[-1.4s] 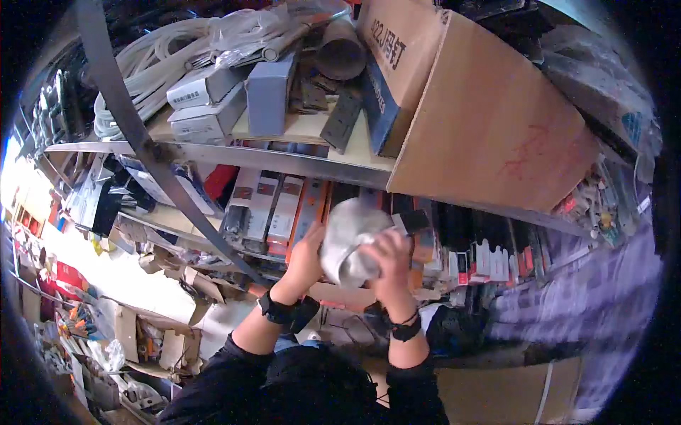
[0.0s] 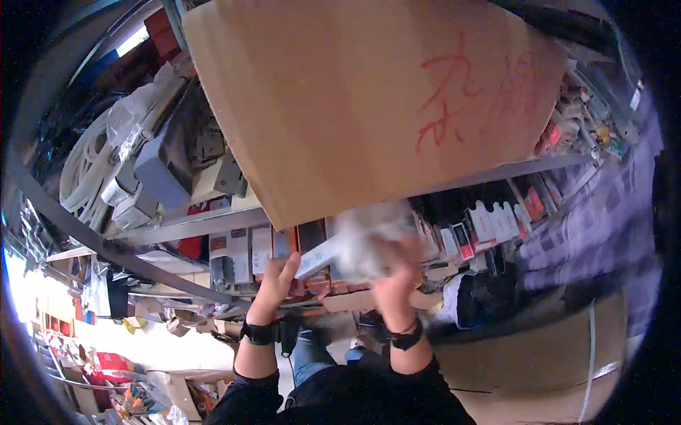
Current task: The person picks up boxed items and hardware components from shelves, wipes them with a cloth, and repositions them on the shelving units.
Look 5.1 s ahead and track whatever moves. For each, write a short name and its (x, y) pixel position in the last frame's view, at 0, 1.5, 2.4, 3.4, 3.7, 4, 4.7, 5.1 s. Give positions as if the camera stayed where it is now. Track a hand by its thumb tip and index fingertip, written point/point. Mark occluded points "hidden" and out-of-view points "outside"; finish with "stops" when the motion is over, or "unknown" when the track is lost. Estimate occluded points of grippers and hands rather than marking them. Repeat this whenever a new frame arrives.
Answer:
white cloth: (370, 240) (345, 239) (435, 263) (445, 288) (443, 294) (440, 294) (406, 236) (371, 254)
slim white box with brown band: (332, 252) (312, 286) (234, 236) stops
slim white box with brown band: (261, 246) (261, 246) (261, 246) (261, 246) (260, 229) (254, 228) (370, 269) (376, 265)
left hand: (300, 261)/(304, 274) (315, 284)/(328, 292) (252, 255)/(237, 243) (277, 274)/(272, 240) (271, 255)/(256, 233) (253, 239)/(246, 239) (333, 269)/(351, 278) (346, 283)/(347, 268)
right hand: (366, 259)/(372, 239) (371, 257)/(352, 247) (442, 262)/(446, 245) (455, 288)/(458, 275) (451, 291)/(453, 281) (450, 292)/(451, 281) (418, 260)/(417, 238) (369, 282)/(372, 261)

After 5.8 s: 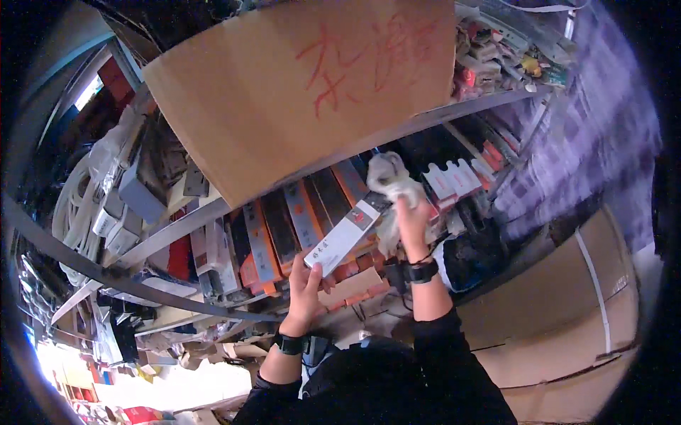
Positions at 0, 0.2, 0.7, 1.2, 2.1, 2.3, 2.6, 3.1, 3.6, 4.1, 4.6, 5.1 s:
white cloth: (392, 191) (412, 222) (357, 213) (332, 225) (408, 239) (408, 250) (435, 260) (417, 272) (409, 281) (365, 260) (287, 269) (338, 255)
slim white box with brown band: (347, 233) (348, 235) (328, 260) (306, 267) (219, 254) (222, 248) (234, 248) stops
long orange and gray box: (302, 212) (302, 212) (302, 212) (302, 212) (302, 212) (302, 212) (302, 212) (295, 204) (272, 214) (256, 247) (256, 251) (268, 252)
left hand: (323, 265)/(319, 253) (340, 280)/(316, 263) (294, 277)/(315, 280) (278, 271)/(313, 276) (216, 275)/(223, 274) (220, 267)/(225, 269) (231, 265)/(218, 264) (326, 251)/(293, 223) (274, 253)/(238, 226) (260, 296)/(231, 282) (258, 289)/(258, 274) (263, 300)/(262, 271)
right hand: (400, 199)/(399, 190) (423, 227)/(427, 216) (342, 248)/(352, 221) (330, 259)/(335, 235) (421, 247)/(425, 236) (427, 252)/(430, 244) (450, 260)/(449, 250) (441, 273)/(435, 261) (412, 291)/(429, 275) (376, 269)/(379, 255) (298, 276)/(300, 252) (350, 261)/(352, 244)

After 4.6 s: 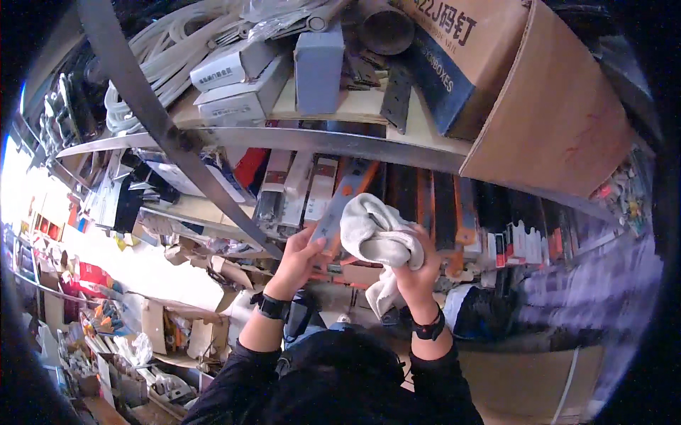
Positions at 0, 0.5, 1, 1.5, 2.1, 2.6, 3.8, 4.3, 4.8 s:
white cloth: (380, 239) (436, 254) (393, 235) (377, 200) (407, 198) (461, 230) (298, 249) (488, 299) (519, 283)
long orange and gray box: (346, 200) (374, 209) (376, 193) (355, 229) (371, 211) (378, 208) (354, 188) (433, 193) (433, 193)
left hand: (323, 238)/(327, 222) (335, 255)/(341, 223) (351, 248)/(356, 238) (318, 276)/(324, 275) (308, 265)/(315, 254) (329, 270)/(321, 231) (298, 248)/(297, 219) (394, 207)/(388, 177) (388, 272)/(407, 256)
right hand: (389, 253)/(401, 230) (444, 265)/(453, 252) (398, 267)/(402, 249) (384, 214)/(377, 198) (409, 154)/(413, 140) (471, 237)/(475, 223) (316, 265)/(314, 246) (488, 305)/(495, 300) (508, 291)/(525, 286)

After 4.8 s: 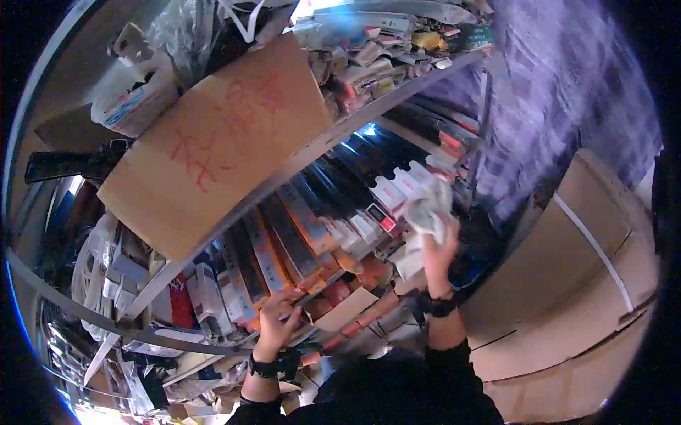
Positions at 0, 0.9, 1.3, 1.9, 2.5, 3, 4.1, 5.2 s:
white cloth: (426, 218) (454, 261) (436, 266) (272, 254) (320, 200) (339, 201) (304, 224) (245, 276)
long black box with white ends: hidden (343, 178) (313, 171) (325, 220) (315, 234) (312, 233) (313, 244) (314, 230)
left hand: (298, 314)/(294, 295) (388, 206)/(356, 178) (333, 189)/(307, 180) (283, 294)/(240, 259) (288, 296)/(265, 273) (283, 291)/(266, 274) (248, 286)/(260, 292) (253, 295)/(259, 287)
right hand: (423, 232)/(433, 213) (474, 257)/(471, 249) (457, 263)/(460, 256) (294, 269)/(275, 254) (333, 210)/(320, 199) (350, 208)/(345, 194) (323, 240)/(317, 218) (249, 301)/(237, 278)

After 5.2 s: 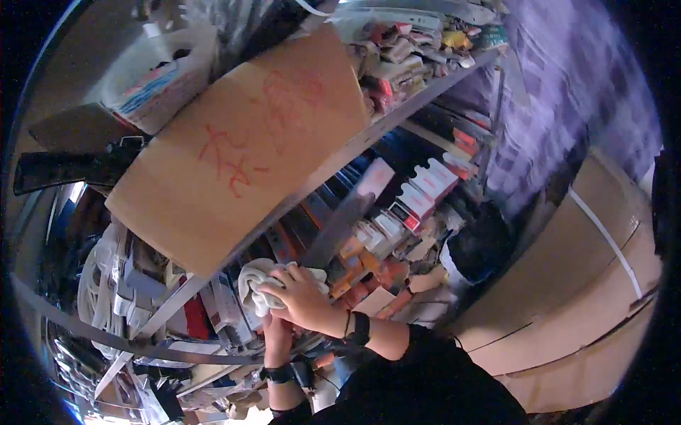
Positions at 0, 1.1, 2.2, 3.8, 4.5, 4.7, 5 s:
white cloth: (268, 285) (406, 258) (423, 259) (454, 308) (447, 291) (436, 284) (421, 279)
long black box with white ends: (335, 232) (316, 241) (363, 187) hidden hidden hidden hidden
long black box with white ends: hidden hidden hidden (387, 158) (335, 229) (331, 232) (330, 235)
left hand: (275, 303)/(279, 294) (273, 292)/(282, 290) (401, 225)/(385, 204) (408, 204)/(412, 187) (303, 302)/(311, 295) (300, 309)/(307, 298) (314, 319)/(309, 298)
right hand: (273, 310)/(260, 287) (414, 254)/(400, 238) (437, 261)/(430, 262) (462, 321)/(461, 314) (456, 294)/(452, 281) (480, 264)/(445, 257) (454, 261)/(428, 258)

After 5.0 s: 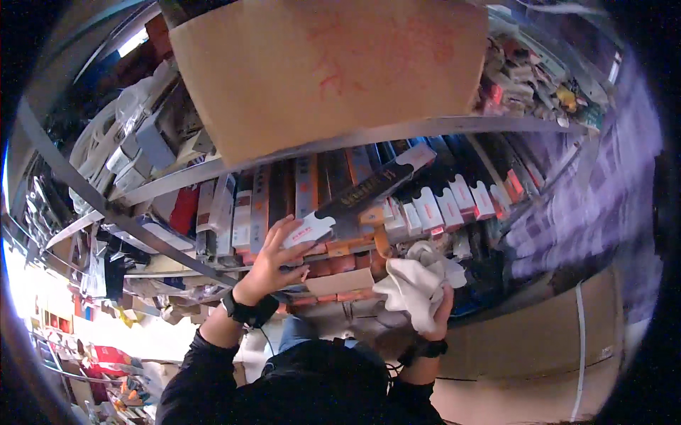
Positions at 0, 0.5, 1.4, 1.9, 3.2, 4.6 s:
white cloth: (417, 283) (361, 237) (385, 202) (366, 212) (344, 185) (394, 182)
long black box with white ends: (364, 194) (323, 223) (349, 207) (352, 201) (326, 207) (354, 216)
left hand: (303, 266)/(311, 242) (316, 260)/(295, 231) (320, 259)/(301, 239) (309, 254)/(294, 235) (272, 235)/(280, 247) (281, 239)/(311, 250)
right hand: (454, 284)/(433, 267) (377, 249)/(384, 205) (390, 180)/(389, 172) (376, 215)/(374, 206) (354, 212)/(355, 184) (386, 209)/(396, 192)

